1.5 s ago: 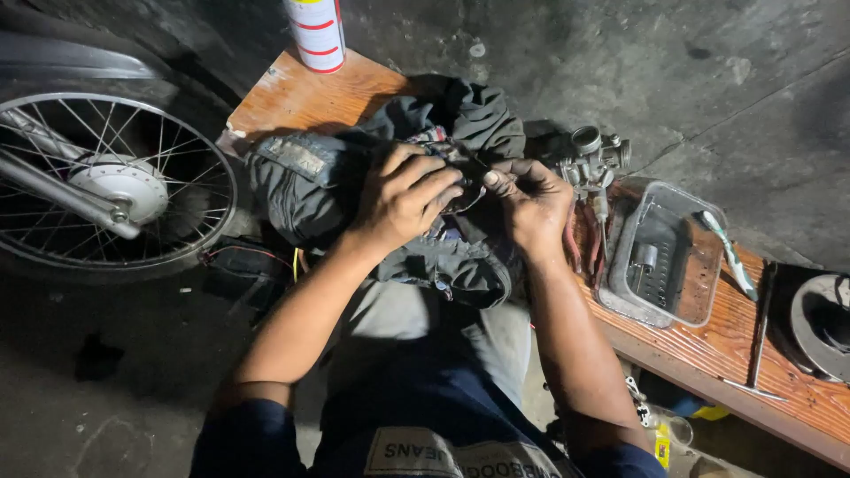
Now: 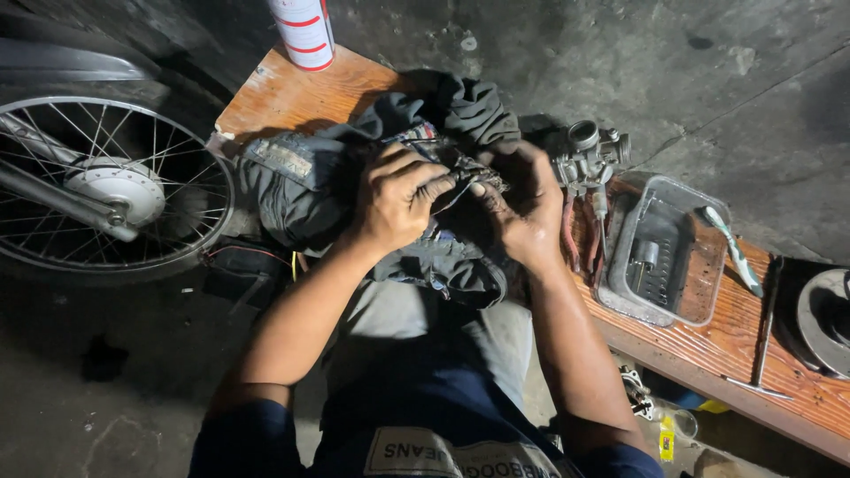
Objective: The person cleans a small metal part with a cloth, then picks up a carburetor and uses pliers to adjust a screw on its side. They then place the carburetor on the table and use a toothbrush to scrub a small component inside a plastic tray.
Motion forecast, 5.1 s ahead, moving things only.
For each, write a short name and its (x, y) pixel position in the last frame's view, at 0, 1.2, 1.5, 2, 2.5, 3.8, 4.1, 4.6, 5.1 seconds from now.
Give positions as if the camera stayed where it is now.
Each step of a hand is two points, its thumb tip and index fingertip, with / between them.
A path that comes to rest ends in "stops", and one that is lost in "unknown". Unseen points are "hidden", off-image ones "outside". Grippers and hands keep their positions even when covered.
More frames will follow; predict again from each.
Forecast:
small brass-tipped metal part: (474, 177) (471, 181) (466, 186) (471, 180) (461, 185) (460, 188) (465, 193) stops
left hand: (454, 176)/(447, 178) (442, 184)/(437, 186) (451, 187)/(450, 189) (444, 181)/(444, 181) (450, 186)/(453, 181) (450, 192)/(454, 177) (456, 199)/(450, 186) (448, 192)/(456, 183) (457, 198)/(459, 174)
right hand: (474, 180)/(500, 147) (481, 175)/(482, 173) (464, 186)/(472, 176) (477, 171)/(485, 165) (462, 185)/(473, 170) (458, 188)/(468, 172) (461, 191)/(468, 189) (463, 196)/(473, 184) (468, 190)/(476, 183)

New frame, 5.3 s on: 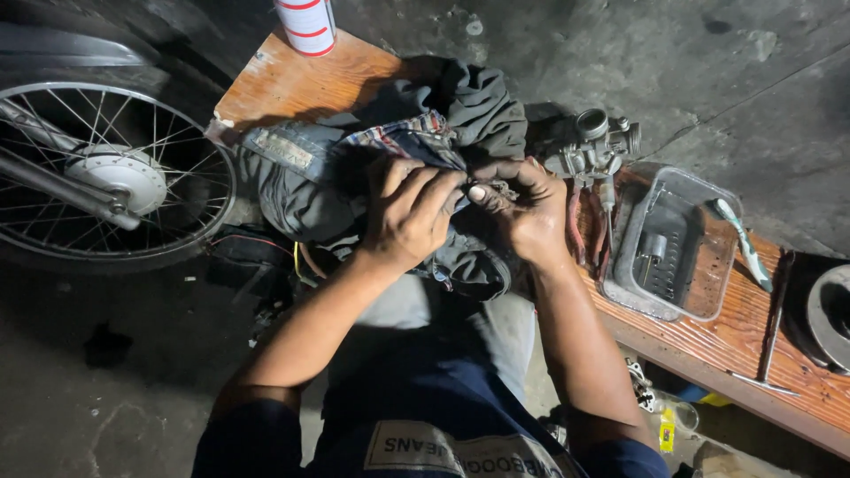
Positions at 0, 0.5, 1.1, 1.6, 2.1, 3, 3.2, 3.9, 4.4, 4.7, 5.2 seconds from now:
small brass-tipped metal part: (470, 186) (469, 187) (477, 167) (541, 178) hidden hidden (570, 160) (594, 199) (619, 214) (585, 198) (588, 183)
left hand: (460, 190)/(466, 173) (459, 191)/(456, 180) (450, 190)/(442, 168) (470, 198)/(468, 170) (462, 201)/(462, 173) (466, 203)/(465, 174) (479, 203)/(471, 173) (468, 201)/(469, 176) (481, 203)/(471, 177) (483, 199)/(474, 170) (552, 202)/(554, 162)
right hand: (467, 188)/(477, 176) (468, 188)/(478, 182) (496, 163)/(500, 149) (553, 160)/(564, 153) (556, 167)/(579, 162) (576, 176)/(590, 175) (576, 169)/(586, 173) (583, 196)/(608, 198) (615, 234)/(639, 231) (578, 187)/(590, 191) (607, 189)/(613, 180)

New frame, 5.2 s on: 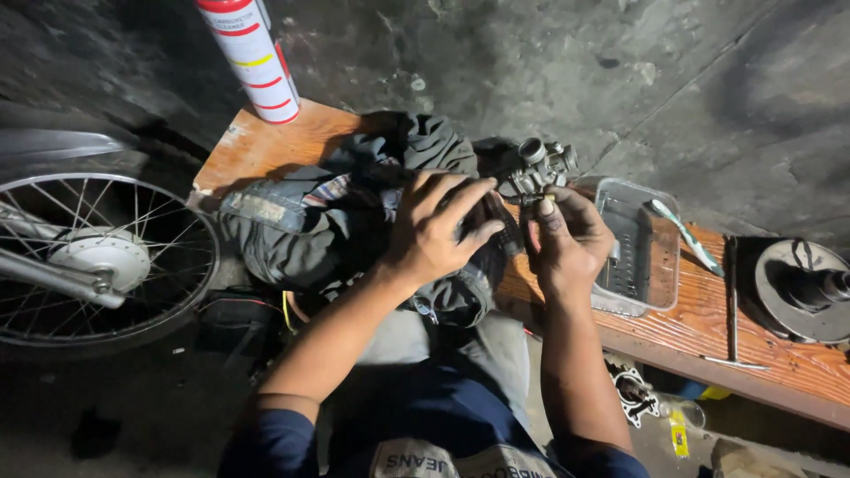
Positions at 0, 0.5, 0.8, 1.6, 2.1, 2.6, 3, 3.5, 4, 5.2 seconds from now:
small brass-tipped metal part: (534, 199) (538, 200) (522, 199) (457, 199) (431, 200) (415, 212) (412, 209) (418, 213) (419, 206) (436, 203)
left hand: (499, 219)/(494, 185) (540, 203)/(539, 181) (531, 202)/(527, 189) (455, 208)/(449, 199) (427, 213)/(420, 200) (413, 223)/(419, 212) (403, 216)/(405, 205) (405, 222)/(412, 204) (408, 218)/(422, 207) (424, 208)/(423, 197)
right hand: (551, 202)/(555, 194) (532, 211)/(527, 210) (529, 210)/(521, 212) (471, 292)/(484, 257) (459, 241)/(462, 218) (415, 215)/(423, 203) (434, 200)/(435, 194) (434, 195)/(436, 194) (426, 201)/(432, 199) (444, 214)/(447, 194)

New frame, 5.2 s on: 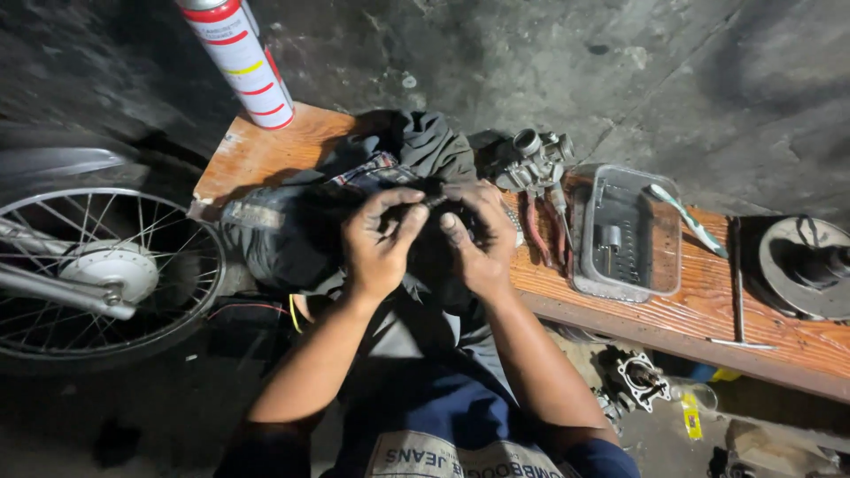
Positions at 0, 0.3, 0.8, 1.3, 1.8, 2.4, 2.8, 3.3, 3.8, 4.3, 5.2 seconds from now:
small brass-tipped metal part: (433, 202) (496, 212) (591, 189) (586, 162) (569, 153) (562, 147) (558, 154) (566, 155) (551, 160) (548, 163) (551, 157)
silver carburetor: (534, 161) (534, 161) (538, 159) (539, 157) (538, 161) (535, 158) (532, 160) (532, 162) (531, 162) (532, 164) (531, 128)
left hand: (422, 207)/(420, 197) (493, 223)/(485, 204) (541, 175)/(544, 141) (538, 177)/(537, 120) (539, 179)/(537, 133) (527, 185)/(514, 148) (530, 187)/(515, 152) (533, 186)/(515, 151) (532, 188)/(514, 152) (526, 186)/(516, 149) (515, 137)/(526, 113)
right hand: (441, 213)/(443, 193) (505, 215)/(503, 203) (608, 194)/(605, 185) (602, 163)/(606, 157) (579, 151)/(592, 143) (559, 138)/(573, 134) (551, 146)/(559, 143) (557, 147)/(565, 145) (541, 158)/(554, 159) (550, 163)/(552, 158) (560, 163)/(568, 162)

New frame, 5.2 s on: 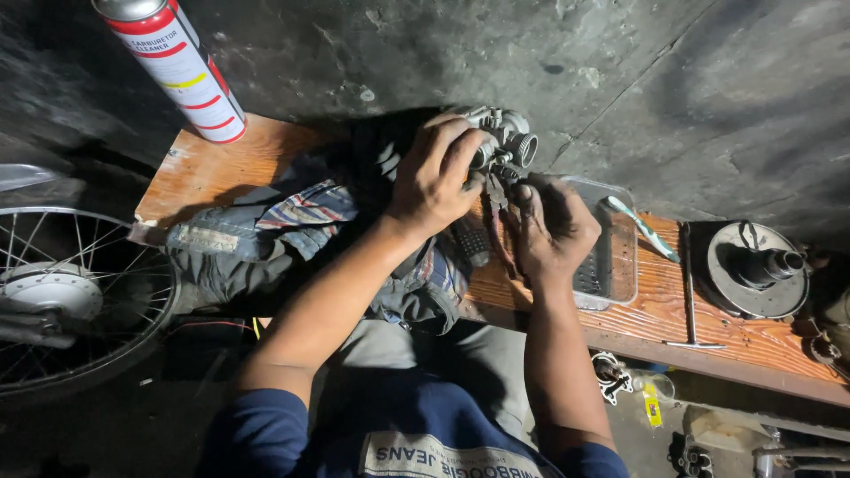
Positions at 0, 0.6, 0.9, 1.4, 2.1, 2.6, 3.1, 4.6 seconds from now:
small brass-tipped metal part: (513, 177) (518, 184) (522, 186) (529, 189) (540, 192) (543, 211) (544, 217) (523, 213)
silver carburetor: (493, 142) (503, 148) (502, 151) (504, 163) (495, 176) (494, 166) (493, 165) (501, 176)
left hand: (476, 156)/(486, 134) (490, 158)/(511, 141) (489, 160)/(512, 144) (487, 174)/(510, 151) (486, 194)/(502, 162) (474, 183)/(478, 150) (479, 184)/(474, 153) (480, 188)/(489, 166)
right hand: (522, 184)/(529, 182) (521, 186)/(527, 185) (527, 186)/(533, 187) (532, 186)/(527, 192) (560, 187)/(553, 192) (581, 207)/(579, 210) (578, 218)/(577, 217) (531, 219)/(536, 218)

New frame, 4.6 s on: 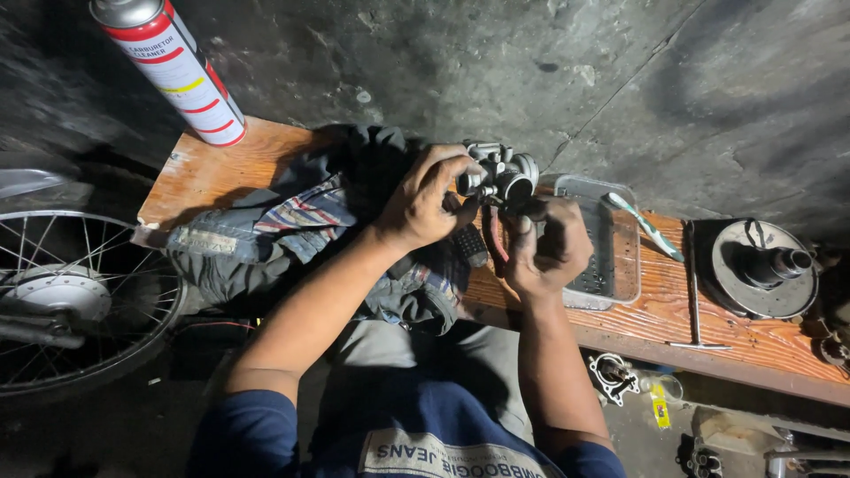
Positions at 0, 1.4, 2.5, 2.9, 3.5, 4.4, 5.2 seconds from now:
small brass-tipped metal part: (518, 212) (502, 201) (498, 196) (495, 183) (495, 183) (491, 193) (487, 192)
silver carburetor: (495, 175) (491, 164) (487, 165) (483, 164) (480, 171) stops
left hand: (476, 188)/(483, 166) (476, 180)/(482, 168) (475, 182)/(474, 168) (474, 181)/(466, 170) (469, 186)/(465, 181) (466, 189)/(459, 183) (467, 195)/(458, 179)
right hand: (526, 219)/(532, 218) (510, 204)/(509, 211) (492, 195)/(505, 195) (488, 181)/(501, 189) (494, 184)/(503, 179) (483, 191)/(496, 192) (484, 197)/(491, 189)

